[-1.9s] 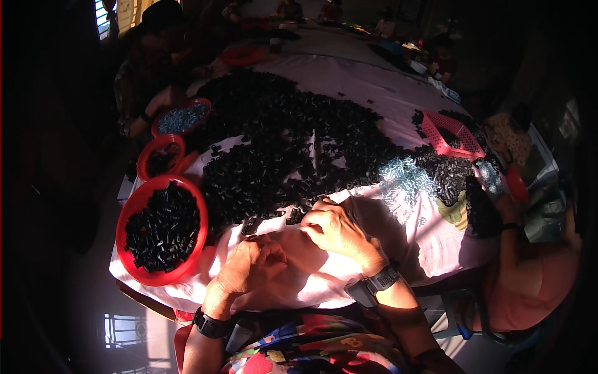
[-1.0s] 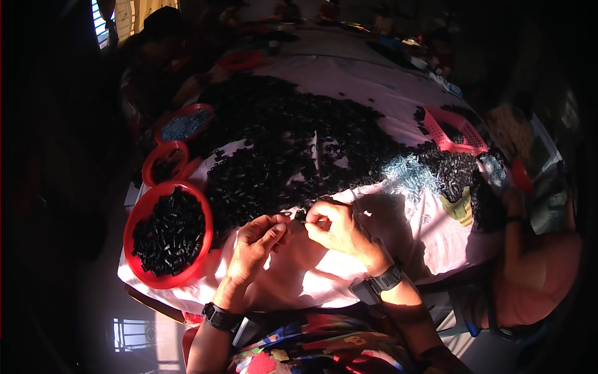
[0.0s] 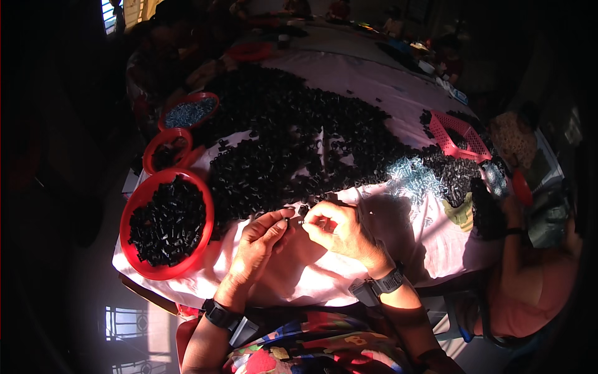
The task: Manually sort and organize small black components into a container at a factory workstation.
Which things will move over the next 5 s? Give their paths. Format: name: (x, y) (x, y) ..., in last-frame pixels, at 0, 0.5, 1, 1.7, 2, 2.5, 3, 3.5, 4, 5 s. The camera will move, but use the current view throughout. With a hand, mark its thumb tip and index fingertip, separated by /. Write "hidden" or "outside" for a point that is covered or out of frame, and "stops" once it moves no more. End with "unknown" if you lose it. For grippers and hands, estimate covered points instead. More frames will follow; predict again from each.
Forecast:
small black plastic clip piece: (288, 221) (297, 230) (298, 231) (297, 228) (292, 223) (297, 230) (297, 229) (299, 228) (291, 221) (294, 223)
left hand: (283, 222)/(290, 214) (296, 236)/(297, 228) (293, 234)/(300, 232) (291, 231)/(300, 226) (285, 227)/(296, 221) (291, 233)/(299, 227) (291, 232)/(301, 226) (294, 233)/(300, 225) (284, 226)/(291, 219) (285, 227)/(292, 221)
right hand: (309, 225)/(310, 222) (308, 230)/(312, 228) (307, 230)/(305, 225) (304, 227)/(303, 221) (325, 201)/(320, 195) (303, 224)/(299, 221) (306, 225)/(307, 221) (306, 223)/(308, 221) (329, 199)/(323, 192) (328, 199)/(324, 193)

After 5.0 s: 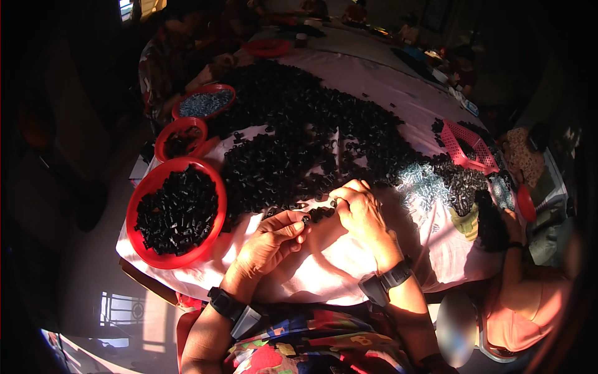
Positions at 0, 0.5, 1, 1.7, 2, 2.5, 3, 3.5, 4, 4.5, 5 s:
small black plastic clip piece: (334, 204) (333, 202) (347, 205) (326, 214) (315, 219) (313, 220) (313, 222) (312, 223) (313, 222) (315, 220) hidden
left hand: (297, 223)/(304, 217) (302, 225)/(308, 220) (309, 224)/(315, 218) (311, 224)/(317, 219) (306, 224)/(310, 219) (305, 222)/(308, 219) (306, 224)/(309, 221) (308, 226)/(310, 222) (310, 234)/(309, 228) (307, 223)/(306, 223) (306, 221)/(309, 223)
right hand: (340, 199)/(336, 193) (337, 198)/(333, 193) (336, 203)/(334, 199) (336, 197)/(335, 196) (319, 212)/(315, 210) (320, 218)/(315, 211) (320, 221)/(315, 213) (319, 222)/(316, 216) (318, 228)/(317, 225) (317, 225)/(310, 213) (313, 229)/(306, 213)

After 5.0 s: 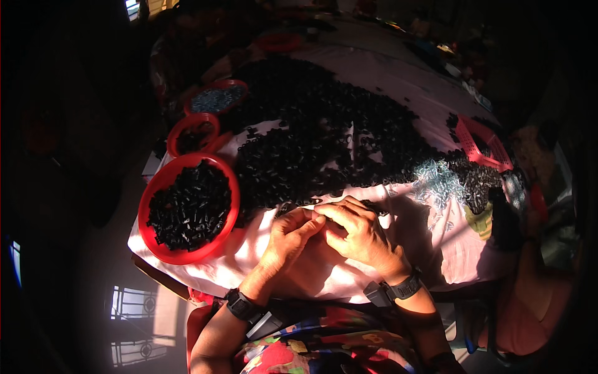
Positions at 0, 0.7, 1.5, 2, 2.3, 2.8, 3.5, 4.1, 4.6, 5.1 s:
left hand: (320, 218)/(323, 219) (318, 215)/(331, 217) (308, 211)/(325, 214) (204, 181)/(223, 176) (211, 180)/(226, 174) (331, 229)/(339, 210) (318, 229)/(329, 216) (313, 265)/(318, 209) (298, 286)/(296, 216) (289, 277)/(295, 222)
right hand: (327, 226)/(320, 209) (327, 226)/(321, 203) (327, 221)/(326, 204) (336, 215)/(337, 206) (363, 191)/(361, 186) (364, 191)/(358, 181) (366, 195)/(363, 193) (400, 200)/(401, 204) (389, 257)/(398, 235) (388, 195)/(387, 193)

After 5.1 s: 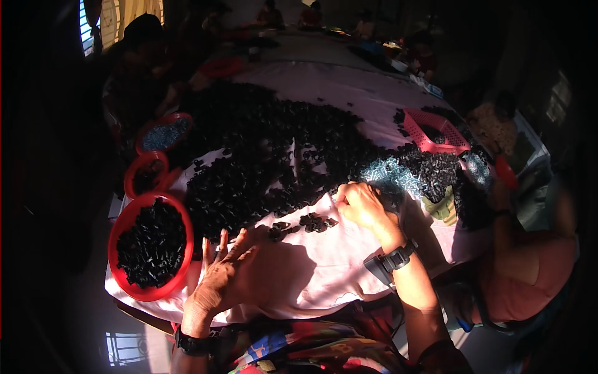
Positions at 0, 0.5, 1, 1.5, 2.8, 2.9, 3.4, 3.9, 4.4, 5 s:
small black plastic clip piece: hidden hidden hidden hidden (268, 235) (277, 235) (279, 238) (282, 240) (267, 238) (266, 240)
left hand: (257, 298)/(252, 245) (276, 242)/(275, 222) (302, 231)/(301, 224) (288, 219)/(292, 229) (271, 244)/(269, 228) (277, 245)/(276, 231) (281, 246)/(281, 233) (285, 248)/(279, 236) (268, 246)/(265, 237) (266, 246)/(265, 238)
right hand: (341, 203)/(341, 200) (337, 203)/(337, 201) (311, 222)/(310, 220) (327, 202)/(326, 194) (293, 228)/(294, 227) (293, 228)/(293, 227) (291, 232)/(290, 229) (290, 239)/(287, 233) (317, 205)/(315, 204) (304, 227)/(303, 219)

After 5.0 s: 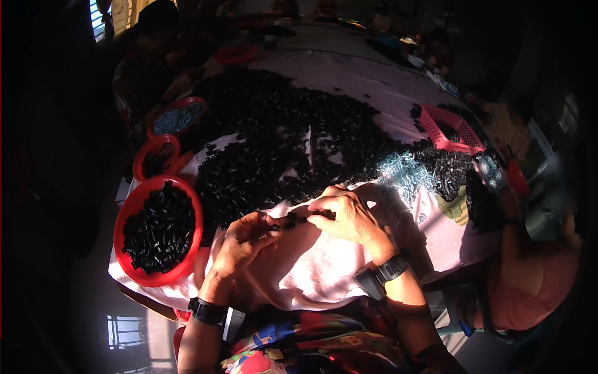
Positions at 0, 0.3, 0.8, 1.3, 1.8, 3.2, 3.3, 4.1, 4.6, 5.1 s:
small black plastic clip piece: (276, 228) (279, 229) (289, 231) (291, 232) (290, 232) (292, 225) (292, 224) hidden hidden hidden
left hand: (276, 235)/(275, 227) (281, 234)/(281, 227) (290, 237)/(289, 227) (292, 238)/(289, 230) (290, 240)/(286, 233) (281, 224)/(291, 231) (285, 227)/(296, 237) (222, 198)/(242, 201) (253, 252)/(263, 240) (403, 369)/(420, 350)
right hand: (315, 217)/(314, 209) (309, 216)/(305, 209) (299, 230)/(297, 223) (299, 229)/(300, 226) (298, 231)/(298, 228) (295, 231)/(288, 211) (295, 230)/(289, 213) (299, 223)/(298, 188) (293, 222)/(290, 219) (293, 223)/(291, 219)

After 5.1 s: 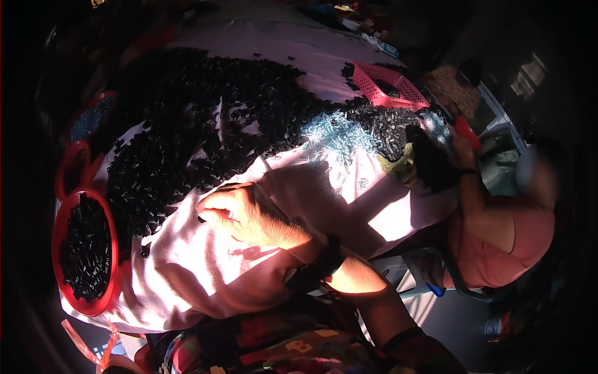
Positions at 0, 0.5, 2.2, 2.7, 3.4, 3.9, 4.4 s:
left hand: outside outside outside outside outside (207, 265)/(200, 261) (192, 251)/(183, 245)

